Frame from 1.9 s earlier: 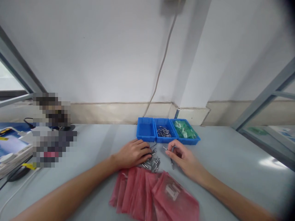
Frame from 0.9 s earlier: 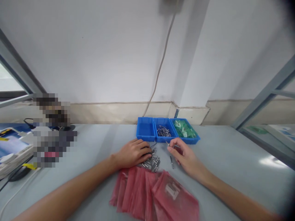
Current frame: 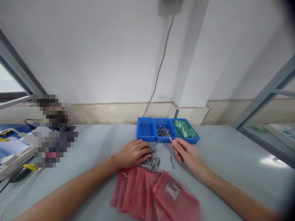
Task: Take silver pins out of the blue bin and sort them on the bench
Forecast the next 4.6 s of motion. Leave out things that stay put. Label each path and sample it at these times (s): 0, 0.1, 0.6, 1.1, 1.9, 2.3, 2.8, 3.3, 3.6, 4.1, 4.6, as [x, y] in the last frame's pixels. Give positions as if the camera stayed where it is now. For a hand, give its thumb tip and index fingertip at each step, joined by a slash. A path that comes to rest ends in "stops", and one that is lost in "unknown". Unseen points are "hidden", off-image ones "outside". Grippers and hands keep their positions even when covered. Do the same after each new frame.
silver pin: [171, 140] [170, 138] hidden hidden hidden hidden hidden hidden hidden [172, 162] [172, 162]
silver pin: hidden hidden hidden hidden hidden [158, 151] [159, 154] [159, 156] [163, 153] [165, 149] [164, 151]
right hand: [172, 140]/[172, 149] [173, 138]/[173, 147] [165, 149]/[163, 146] [163, 155]/[156, 147] [160, 156]/[153, 146] [162, 155]/[157, 153] [162, 156]/[157, 155] [162, 157]/[161, 160] [164, 153]/[165, 156] [167, 150]/[160, 150] [167, 150]/[161, 152]

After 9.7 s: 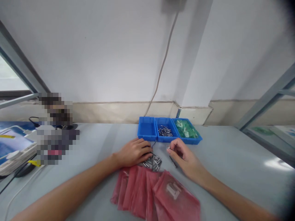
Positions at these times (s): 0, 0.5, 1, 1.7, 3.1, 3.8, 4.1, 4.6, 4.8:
right hand: [168, 148]/[171, 151] [167, 149]/[170, 152] [167, 149]/[168, 153] [168, 148]/[168, 152] [166, 149]/[167, 154] stops

